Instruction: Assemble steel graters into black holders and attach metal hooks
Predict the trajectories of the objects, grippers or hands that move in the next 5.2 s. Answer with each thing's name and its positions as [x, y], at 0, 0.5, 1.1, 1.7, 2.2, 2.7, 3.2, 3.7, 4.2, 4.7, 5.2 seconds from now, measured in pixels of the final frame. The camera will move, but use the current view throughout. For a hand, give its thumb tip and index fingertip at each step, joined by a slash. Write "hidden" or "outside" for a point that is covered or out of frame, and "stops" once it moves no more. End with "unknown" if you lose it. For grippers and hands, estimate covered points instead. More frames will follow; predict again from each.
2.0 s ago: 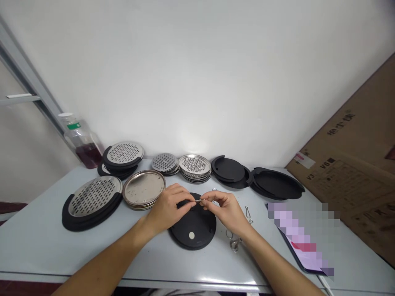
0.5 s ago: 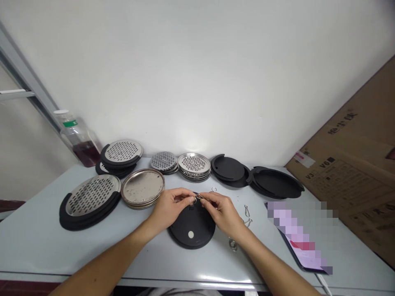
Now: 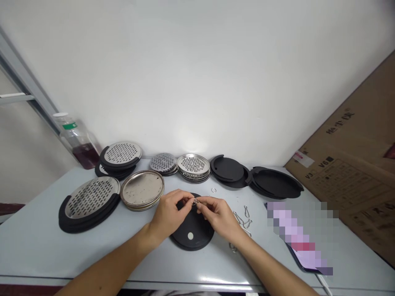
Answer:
black round holder with steel grater: [192, 224] [192, 224] [192, 224] [192, 224] [192, 224] [192, 224] [192, 224] [192, 229] [193, 237] stops
small metal hook: [195, 201] [196, 205] [196, 204] [194, 203] [196, 199] [201, 202] [194, 191] [192, 199] stops
left hand: [191, 199]/[194, 201] [191, 201]/[195, 205] [190, 202]/[194, 207] [189, 198]/[191, 204] [192, 196]/[194, 196] [195, 202]/[201, 202] [188, 191]/[192, 188] [188, 199]/[194, 199] [188, 200]/[194, 199] [187, 202]/[194, 201] [187, 203]/[192, 204]
right hand: [197, 204]/[190, 204] [196, 206]/[191, 210] [197, 205]/[195, 215] [197, 204]/[196, 215] [197, 201]/[195, 208] [198, 206]/[194, 192] [201, 192]/[195, 190] [198, 202]/[192, 200] [201, 202]/[194, 201] [201, 205]/[190, 203] [201, 206]/[190, 202]

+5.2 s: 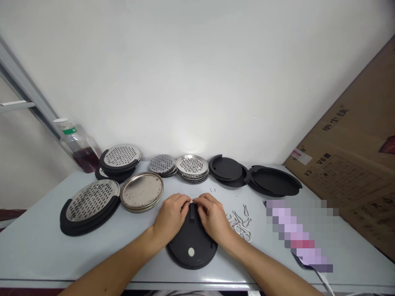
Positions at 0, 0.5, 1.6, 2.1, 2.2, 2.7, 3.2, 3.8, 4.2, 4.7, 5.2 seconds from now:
left hand: [186, 203]/[192, 204] [185, 204]/[192, 205] [187, 205]/[195, 207] [188, 202]/[195, 199] [191, 204]/[195, 196] [197, 225]/[199, 196] [197, 224]/[199, 196] [199, 223]/[202, 203] [199, 223]/[200, 204] [195, 201]/[198, 203] [194, 193]/[198, 202]
right hand: [201, 206]/[189, 202] [201, 206]/[192, 207] [202, 207]/[197, 211] [202, 205]/[195, 202] [201, 203]/[195, 201] [203, 204]/[197, 207] [205, 204]/[200, 208] [202, 202]/[201, 205] [201, 201]/[200, 201] [198, 200]/[197, 197] [205, 187]/[197, 192]

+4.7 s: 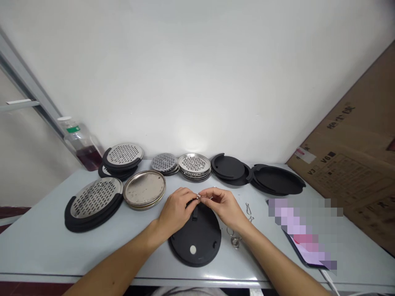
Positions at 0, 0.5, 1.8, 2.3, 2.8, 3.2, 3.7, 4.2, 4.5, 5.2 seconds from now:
black round holder with steel grater: [195, 234] [197, 237] [194, 229] [200, 212] [197, 210] [198, 213] [198, 210] [199, 216] stops
left hand: [197, 200]/[200, 202] [197, 191]/[201, 200] [192, 185]/[194, 189] [188, 185]/[191, 181] [180, 181]/[188, 180] [181, 183]/[188, 183] [188, 186]/[189, 180] [197, 197]/[191, 182] [200, 202]/[193, 184] [199, 203]/[194, 186]
right hand: [201, 199]/[199, 195] [207, 186]/[199, 190] [200, 195]/[198, 197] [208, 186]/[203, 184] [211, 187]/[204, 182] [213, 188]/[204, 186] [211, 187]/[206, 181] [208, 188]/[201, 185] [208, 188]/[201, 186] [202, 196]/[199, 189]

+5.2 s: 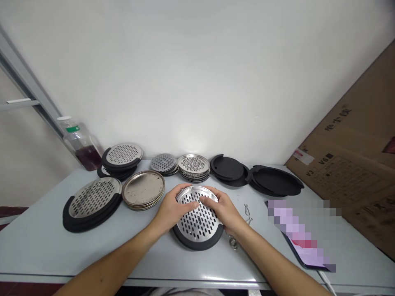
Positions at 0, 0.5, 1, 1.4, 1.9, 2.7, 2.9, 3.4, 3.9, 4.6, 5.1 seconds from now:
black round holder with steel grater: [197, 217] [199, 217] [200, 212] [200, 212] [178, 200] [89, 195] stops
shallow steel dish: [143, 187] [143, 187] [143, 187] [143, 187] [143, 187] [143, 187] [143, 187] [143, 187] [142, 185] [166, 189] [191, 212]
left hand: [198, 203]/[193, 187] [193, 194]/[192, 185] [194, 196]/[192, 186] [193, 196]/[191, 182] [169, 180]/[167, 169] [82, 176]/[80, 178] unknown
right hand: [201, 196]/[198, 189] [205, 189]/[198, 185] [209, 185]/[203, 182] [207, 187]/[202, 184] [211, 182]/[203, 184] [203, 189]/[198, 192] [203, 188]/[198, 192] [203, 190]/[198, 193] [203, 188]/[200, 192] [207, 185]/[204, 189] [204, 197]/[201, 201]

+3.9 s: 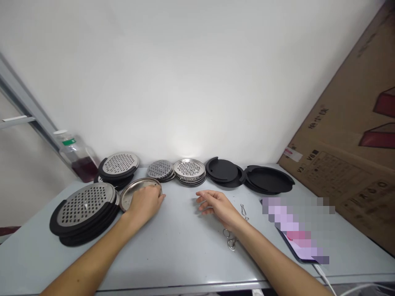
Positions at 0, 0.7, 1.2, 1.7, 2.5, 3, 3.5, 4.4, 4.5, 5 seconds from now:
shallow steel dish: [139, 193] [162, 196] [189, 217] [192, 222] [187, 224] [186, 225] [188, 226] [189, 227] [188, 228] [187, 223]
left hand: [162, 195]/[157, 196] [180, 203]/[181, 205] [210, 233]/[210, 231] [184, 204]/[186, 196] [181, 208]/[186, 200] [179, 207]/[184, 204] [179, 206]/[184, 204] [182, 250]/[184, 236] [181, 261]/[185, 242] [185, 258]/[189, 246]
right hand: [199, 192]/[196, 196] [203, 188]/[200, 193] [201, 200]/[199, 205] [203, 201]/[199, 203] [193, 249]/[184, 206] [195, 250]/[187, 209] [203, 202]/[200, 193] [205, 262]/[189, 208] [206, 270]/[187, 209] unknown

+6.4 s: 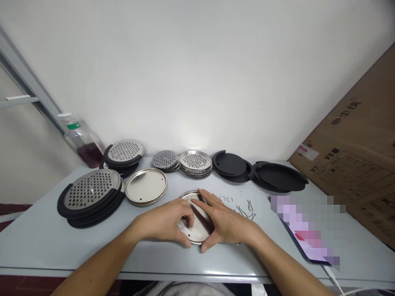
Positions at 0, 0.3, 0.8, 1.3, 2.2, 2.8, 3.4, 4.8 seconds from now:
perforated steel grater disc: [165, 159] [165, 159] [166, 158] [169, 158] [205, 206] [201, 218] [196, 215] [195, 215]
left hand: [191, 243]/[192, 227] [176, 171]/[174, 167] [168, 166]/[169, 163] [171, 165]/[170, 165] [196, 224]/[199, 213] [180, 241]/[195, 195] [179, 241]/[192, 196] [179, 242]/[191, 200]
right hand: [204, 257]/[191, 198] [203, 258]/[191, 199] [205, 259]/[192, 198] [205, 239]/[197, 192] [217, 193]/[212, 186] [210, 227]/[202, 198] [206, 228]/[200, 201] [208, 233]/[198, 199]

